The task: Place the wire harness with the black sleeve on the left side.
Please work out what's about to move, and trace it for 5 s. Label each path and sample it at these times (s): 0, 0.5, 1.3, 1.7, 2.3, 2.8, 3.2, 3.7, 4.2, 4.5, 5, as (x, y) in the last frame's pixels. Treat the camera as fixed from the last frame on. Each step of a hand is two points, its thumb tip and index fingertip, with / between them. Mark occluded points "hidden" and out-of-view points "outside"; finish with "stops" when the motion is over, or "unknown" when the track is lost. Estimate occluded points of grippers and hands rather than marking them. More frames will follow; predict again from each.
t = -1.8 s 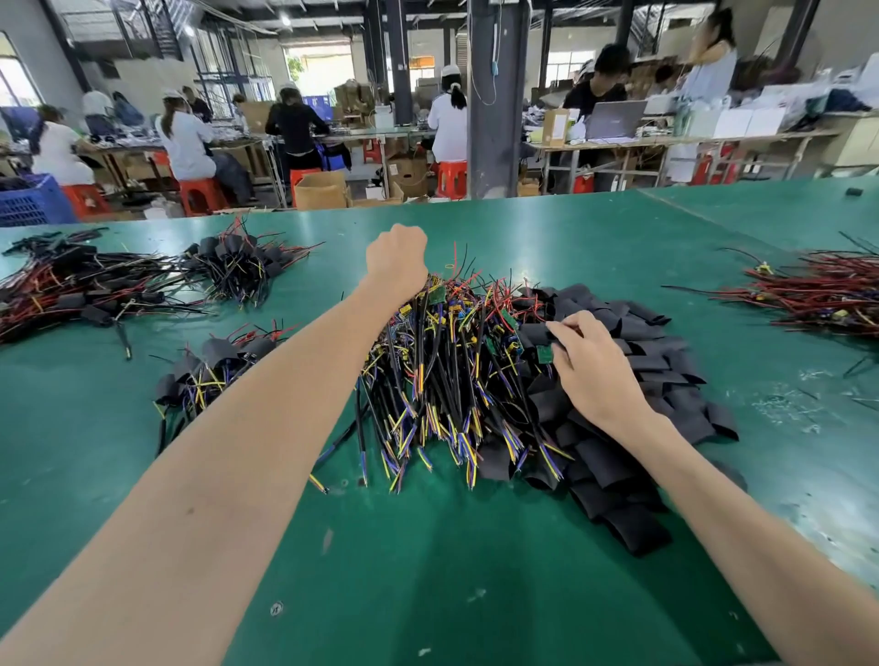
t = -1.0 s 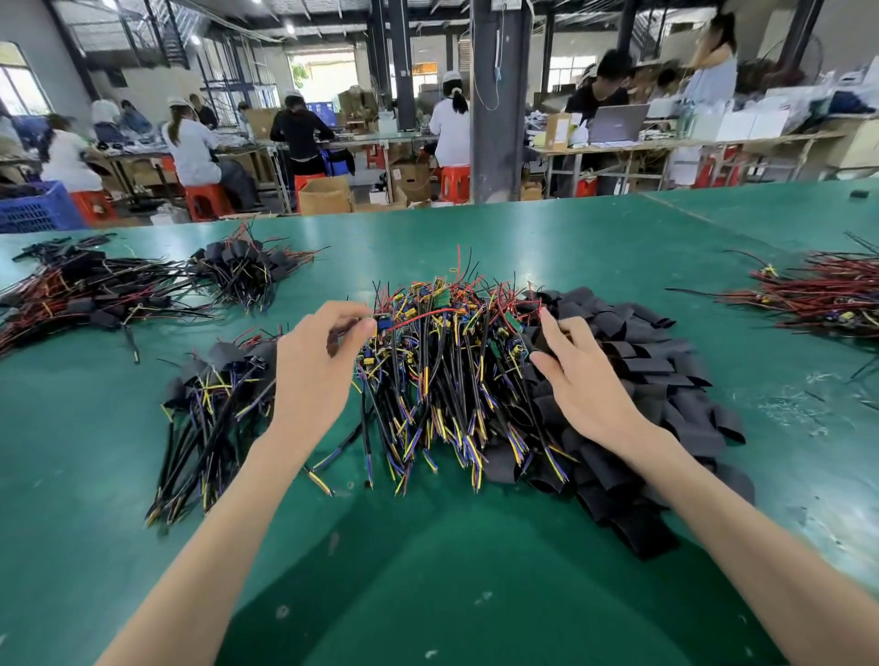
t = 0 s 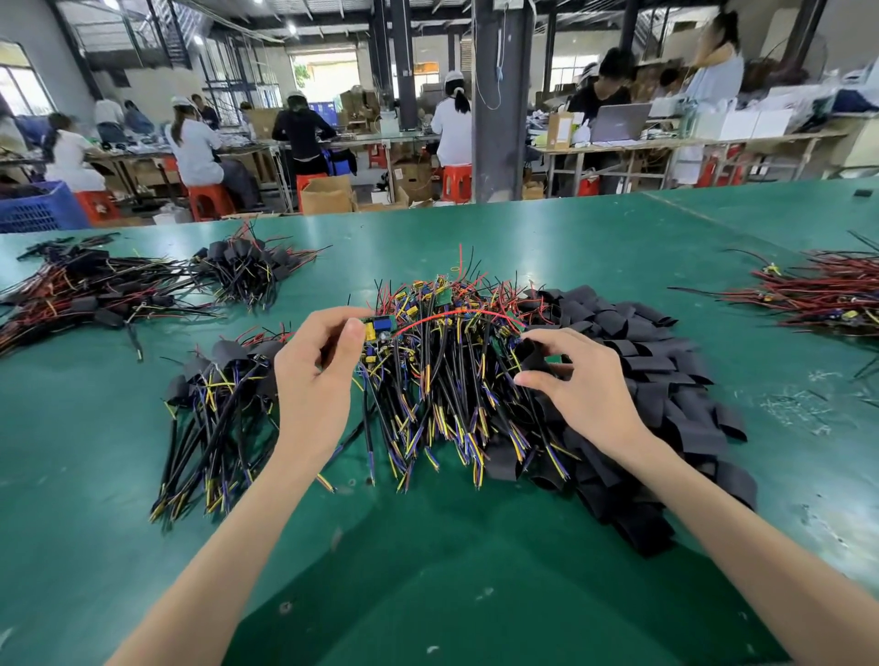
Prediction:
wire harness with small circuit board: (380, 327) (391, 336) (424, 358) (457, 383) (461, 393) stops
black sleeve: (532, 353) (528, 352) (524, 366) (488, 385) (488, 394) (483, 397) stops
left hand: (354, 320)/(373, 315) (369, 329)/(384, 326) (408, 353)/(418, 346) (444, 377)/(454, 368) (450, 386)/(458, 373) (458, 396)/(453, 385) (452, 397)/(458, 384) (457, 399)/(451, 391) (456, 400)/(452, 399) (457, 401)/(457, 397) (456, 401)/(456, 391)
right hand: (514, 376)/(520, 335) (512, 375)/(518, 331) (505, 381)/(506, 341) (478, 396)/(473, 353) (475, 411)/(463, 361) (470, 413)/(456, 364) (471, 413)/(458, 357) (472, 412)/(459, 350) (473, 415)/(460, 356) stops

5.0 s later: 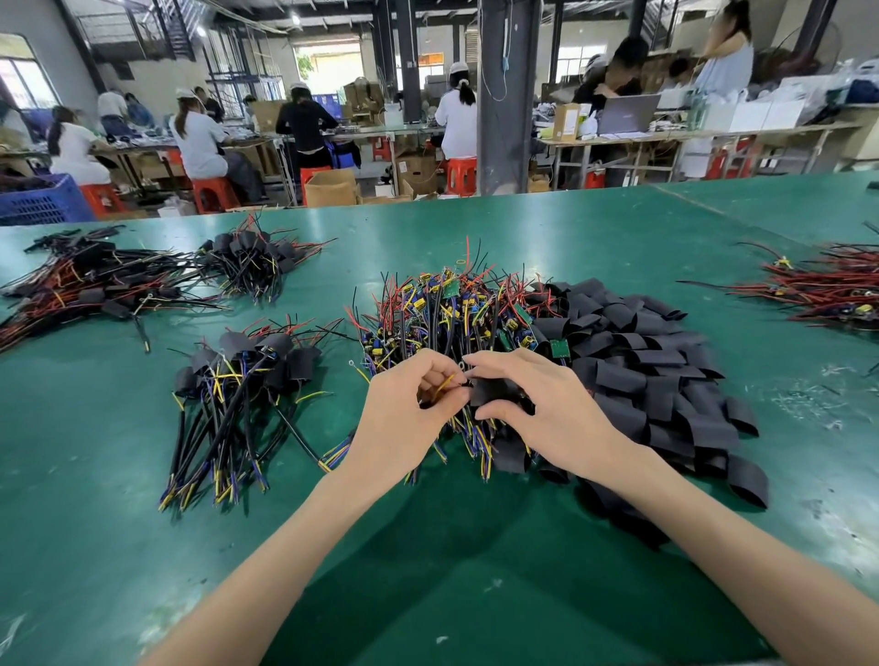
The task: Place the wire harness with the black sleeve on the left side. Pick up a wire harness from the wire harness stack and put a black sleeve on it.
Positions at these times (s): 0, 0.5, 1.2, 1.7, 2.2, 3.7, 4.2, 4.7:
wire harness with small circuit board: (474, 390) (471, 379) (226, 333) hidden hidden hidden hidden hidden
black sleeve: (490, 391) (486, 380) (230, 338) hidden hidden hidden hidden hidden
wire harness with small circuit board: hidden hidden hidden hidden hidden (462, 253) (454, 179) (398, 305)
black sleeve: hidden hidden hidden hidden hidden (555, 368) (546, 353) (556, 336)
left hand: (464, 394)/(464, 383) (452, 380)/(453, 385) (233, 336)/(225, 317) (237, 352)/(231, 340) (302, 326)/(288, 287) (445, 242)/(456, 262) (468, 180)/(464, 165) (426, 300)/(423, 301)
right hand: (477, 407)/(462, 352) (478, 397)/(472, 350) (569, 361)/(575, 341) (584, 366)/(587, 348) (595, 359)/(611, 341) (568, 380)/(535, 352) (540, 360)/(539, 323) (543, 351)/(549, 318)

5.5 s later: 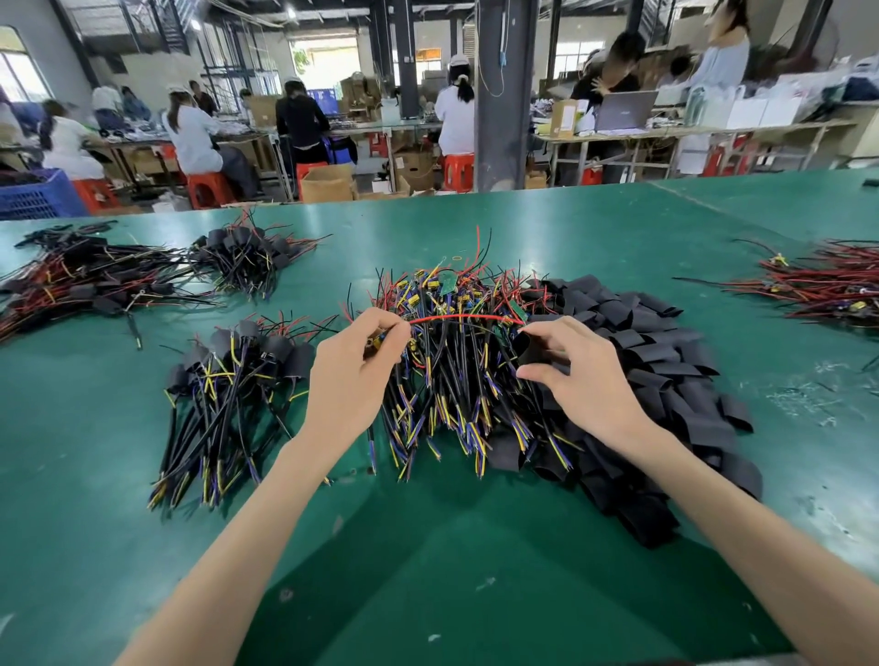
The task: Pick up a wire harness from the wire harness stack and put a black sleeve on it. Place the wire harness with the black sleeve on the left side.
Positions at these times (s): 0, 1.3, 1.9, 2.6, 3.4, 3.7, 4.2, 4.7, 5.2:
wire harness with small circuit board: (380, 334) (445, 367) (465, 367) (471, 371) (465, 366) (287, 283) hidden hidden hidden
black sleeve: (533, 349) (517, 356) (498, 372) (495, 376) (477, 362) (293, 276) hidden hidden hidden
wire harness with small circuit board: hidden hidden hidden hidden hidden hidden hidden (461, 282) (470, 186)
black sleeve: hidden hidden hidden hidden hidden hidden (571, 370) (566, 372) (576, 353)
left hand: (404, 326)/(406, 339) (442, 380)/(448, 332) (457, 372)/(459, 352) (455, 372)/(461, 360) (450, 373)/(446, 378) (274, 298)/(270, 300) (257, 323)/(220, 306) (462, 273)/(446, 286) (482, 180)/(484, 171)
right hand: (518, 370)/(520, 333) (506, 371)/(503, 331) (493, 381)/(487, 347) (488, 387)/(480, 351) (494, 366)/(489, 333) (596, 350)/(602, 346) (562, 366)/(563, 351) (551, 371)/(575, 371) (561, 354)/(583, 360)

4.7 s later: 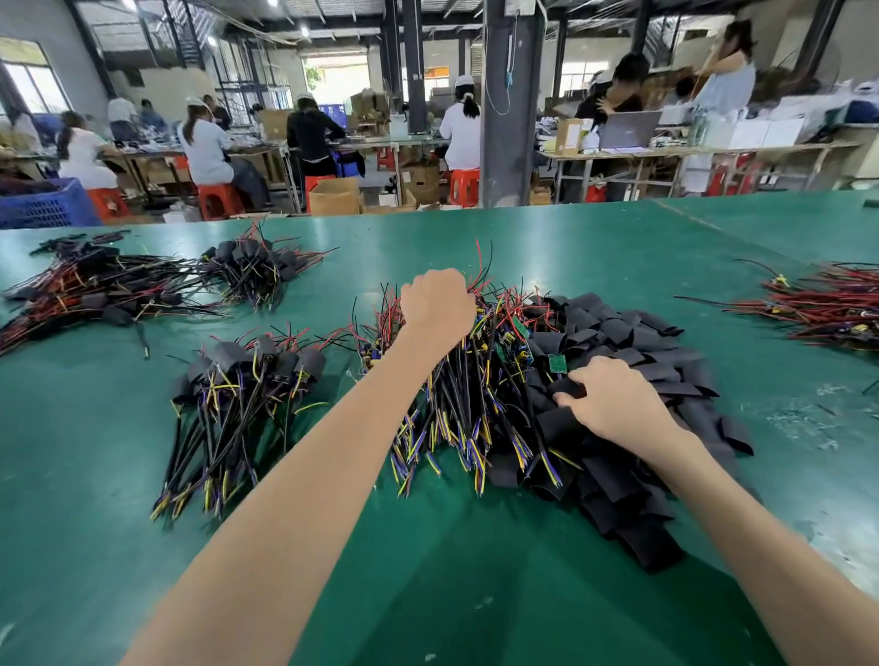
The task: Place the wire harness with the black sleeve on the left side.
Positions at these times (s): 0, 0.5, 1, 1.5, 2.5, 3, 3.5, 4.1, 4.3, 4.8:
wire harness with small circuit board: (464, 299) (474, 208) (422, 325) (412, 357) (461, 369) (469, 380) (474, 389) (404, 328) (250, 288) (246, 335)
black sleeve: (567, 390) (577, 371) (565, 348) (544, 355) (504, 375) (502, 375) (499, 393) (412, 325) (253, 284) (246, 335)
left hand: (465, 290)/(449, 303) (486, 203)/(487, 193) (426, 322)/(421, 320) (408, 345)/(412, 351) (440, 384)/(463, 343) (463, 382)/(465, 374) (467, 395)/(457, 380) (388, 334)/(390, 318) (238, 308)/(235, 284) (236, 350)/(223, 307)
right hand: (552, 389)/(576, 389) (562, 372)/(583, 379) (552, 351)/(560, 318) (541, 370)/(534, 337) (508, 392)/(496, 353) (508, 387)/(495, 350) (494, 407)/(478, 371) (511, 364)/(506, 335) (556, 350)/(550, 317) (605, 354)/(599, 335)

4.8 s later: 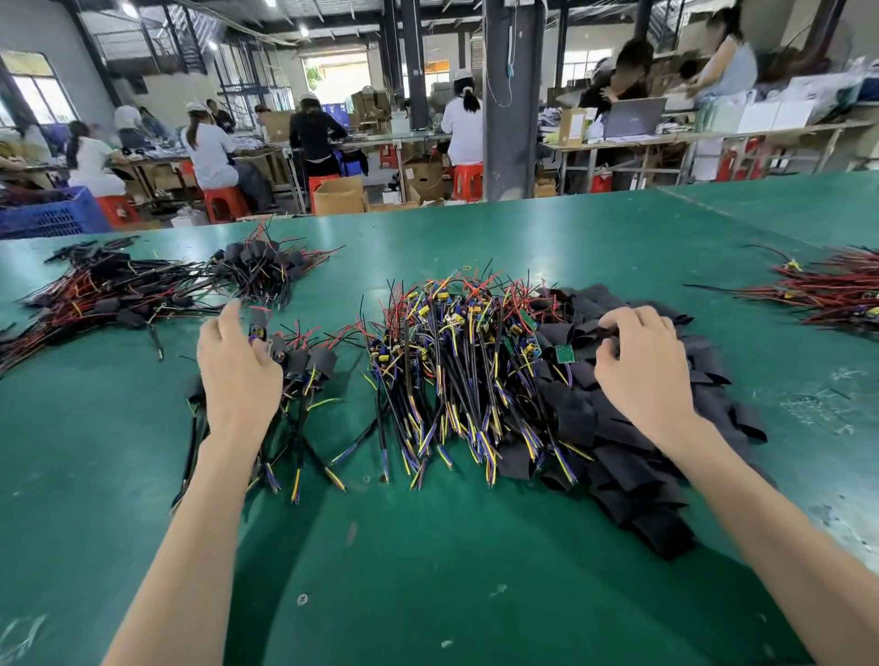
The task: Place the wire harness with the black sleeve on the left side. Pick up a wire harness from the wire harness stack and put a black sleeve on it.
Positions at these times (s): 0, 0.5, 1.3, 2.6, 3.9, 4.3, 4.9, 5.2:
wire harness with small circuit board: hidden hidden hidden (454, 296) (448, 368) (451, 369) (467, 385) (469, 397)
black sleeve: hidden hidden hidden (582, 397) (566, 361) (563, 360) (515, 382) (500, 389)
wire harness with green circuit board: (564, 354) (564, 354) (576, 325) hidden hidden hidden hidden hidden
left hand: (247, 349)/(233, 307) (316, 367)/(309, 339) (364, 309)/(369, 290) (457, 292)/(465, 284) (448, 366)/(450, 366) (450, 366)/(450, 368) (466, 410)/(489, 327) (460, 417)/(486, 320)
right hand: (613, 343)/(607, 324) (584, 361)/(592, 346) (575, 335)/(581, 331) (579, 413)/(574, 389) (554, 377)/(546, 347) (547, 372)/(537, 342) (508, 405)/(507, 364) (494, 409)/(497, 373)

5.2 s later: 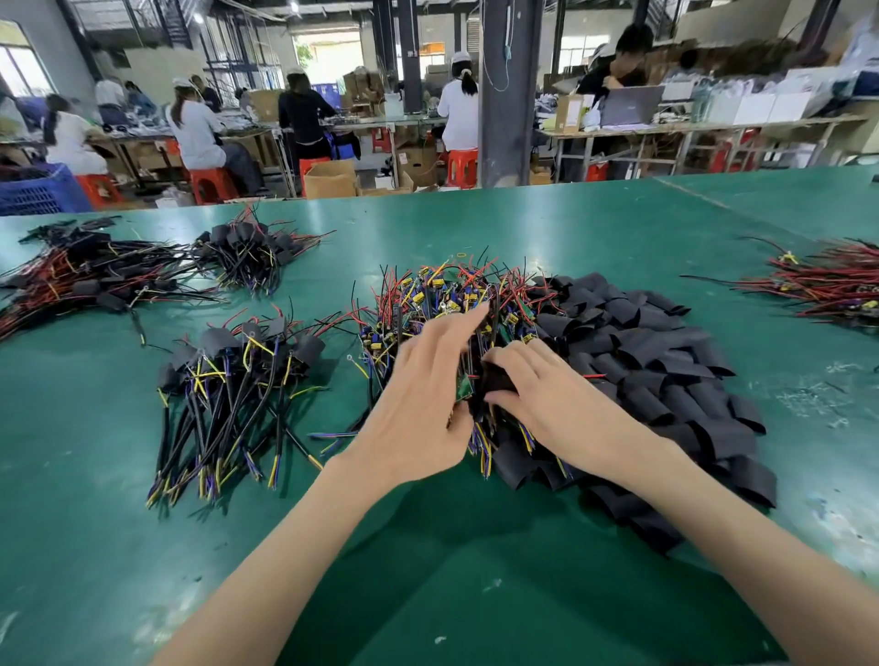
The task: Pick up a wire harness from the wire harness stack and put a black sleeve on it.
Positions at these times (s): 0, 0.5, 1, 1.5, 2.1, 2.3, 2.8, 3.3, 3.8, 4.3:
wire harness with small circuit board: (466, 387) (468, 370) (471, 369) (470, 377) (472, 391) (473, 391) (468, 374) (474, 372) (485, 376) (439, 323)
black sleeve: (497, 379) (511, 370) (510, 370) (511, 378) (511, 386) (512, 391) (507, 379) (509, 374) (499, 376) (446, 321)
left hand: (456, 408)/(484, 308) (465, 391)/(455, 368) (465, 390)/(460, 362) (461, 394)/(464, 371) (458, 395)/(470, 378) (459, 392)/(470, 375) (456, 380)/(461, 355) (461, 382)/(462, 366) (466, 387)/(472, 373) (411, 338)/(416, 307)
right hand: (490, 400)/(494, 363) (500, 388)/(501, 348) (504, 392)/(493, 344) (507, 395)/(498, 358) (506, 402)/(493, 369) (509, 408)/(492, 375) (502, 393)/(496, 356) (504, 391)/(493, 350) (497, 395)/(486, 354) (507, 366)/(507, 315)

